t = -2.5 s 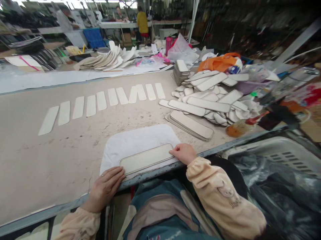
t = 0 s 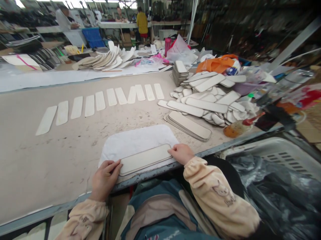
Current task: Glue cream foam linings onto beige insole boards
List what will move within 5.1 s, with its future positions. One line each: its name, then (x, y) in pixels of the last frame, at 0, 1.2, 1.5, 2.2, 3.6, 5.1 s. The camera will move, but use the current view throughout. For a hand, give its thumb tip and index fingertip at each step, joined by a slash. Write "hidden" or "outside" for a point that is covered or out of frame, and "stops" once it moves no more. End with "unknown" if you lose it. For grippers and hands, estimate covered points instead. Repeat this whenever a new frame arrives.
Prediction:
beige insole board with cream foam lining: (146, 159) (146, 161) (143, 160) (145, 160) (142, 150) (153, 151)
left hand: (121, 165)/(120, 162) (120, 166)/(120, 162) (118, 165)/(117, 159) (153, 174)/(152, 159) (153, 152)/(149, 145) (160, 155)/(157, 157)
right hand: (170, 150)/(173, 155) (136, 176)/(139, 156) (161, 164)/(162, 148) (160, 165)/(162, 148) (168, 149)/(166, 144) (172, 148)/(170, 144)

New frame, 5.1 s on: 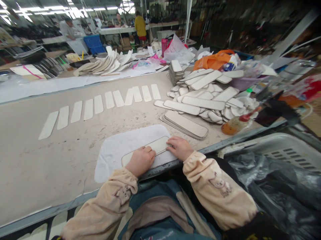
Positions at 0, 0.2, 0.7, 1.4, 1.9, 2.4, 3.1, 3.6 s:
left hand: (154, 155)/(152, 157) (154, 154)/(152, 157) (153, 151)/(151, 154) (150, 146)/(151, 150) (151, 145)/(150, 150) (150, 146)/(151, 150) (150, 147)/(152, 150) (154, 157)/(156, 152)
right hand: (167, 147)/(166, 144) (167, 147)/(165, 142) (162, 157)/(157, 155) (164, 157)/(158, 154) (159, 146)/(160, 148) (157, 146)/(160, 149) (166, 143)/(167, 145) (186, 146)/(184, 146)

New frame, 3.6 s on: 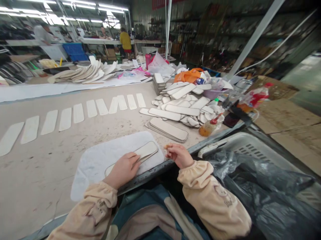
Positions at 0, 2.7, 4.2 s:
left hand: (139, 163)/(141, 158) (118, 175)/(118, 166) (145, 185)/(139, 166)
right hand: (167, 149)/(166, 149) (219, 130)/(224, 133) (145, 167)/(149, 151)

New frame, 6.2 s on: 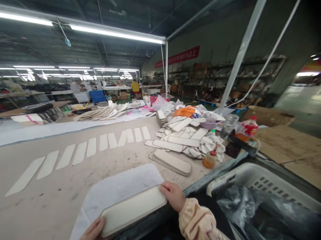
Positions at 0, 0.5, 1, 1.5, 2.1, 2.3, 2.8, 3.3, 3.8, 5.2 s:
beige insole board with cream foam lining: (134, 209) (136, 206) (134, 205) (132, 202) (131, 200) (132, 200) (132, 200) (132, 200) (131, 202) (131, 203)
right hand: (159, 188)/(162, 195) (159, 187)/(158, 188) (156, 189)/(160, 195) (135, 211)/(132, 204) (120, 221)/(118, 222) (120, 220)/(118, 222) (120, 220)/(119, 223) (122, 219)/(119, 224) (122, 219)/(119, 224) (121, 221)/(116, 216)

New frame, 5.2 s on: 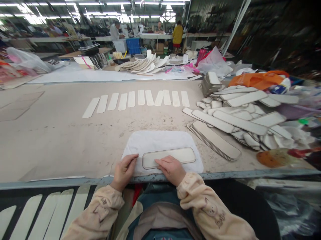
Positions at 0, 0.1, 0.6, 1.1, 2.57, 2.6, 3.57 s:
beige insole board with cream foam lining: (169, 158) (169, 158) (174, 157) (173, 160) (153, 194) (153, 194) (186, 207)
left hand: (137, 161)/(140, 156) (140, 164)/(144, 157) (148, 171)/(153, 163) (148, 171)/(154, 163) (151, 170)/(165, 164) (152, 171)/(166, 164) (167, 172)/(188, 177)
right hand: (159, 167)/(155, 161) (159, 166)/(155, 160) (153, 169)/(155, 154) (181, 168)/(184, 155) (183, 192)/(186, 189) (184, 192)/(185, 187) (179, 194)/(183, 193)

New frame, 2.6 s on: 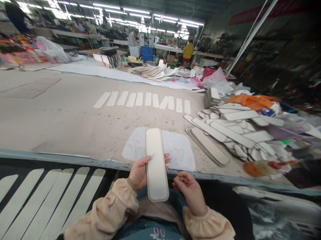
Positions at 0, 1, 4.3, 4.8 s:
beige insole board with cream foam lining: (156, 164) (179, 179) (291, 102) (291, 102)
left hand: (152, 157)/(165, 154) (164, 161)/(181, 169) unknown
right hand: (177, 179)/(178, 177) (172, 179)/(175, 181) (261, 131)/(251, 130) (218, 142)/(221, 136)

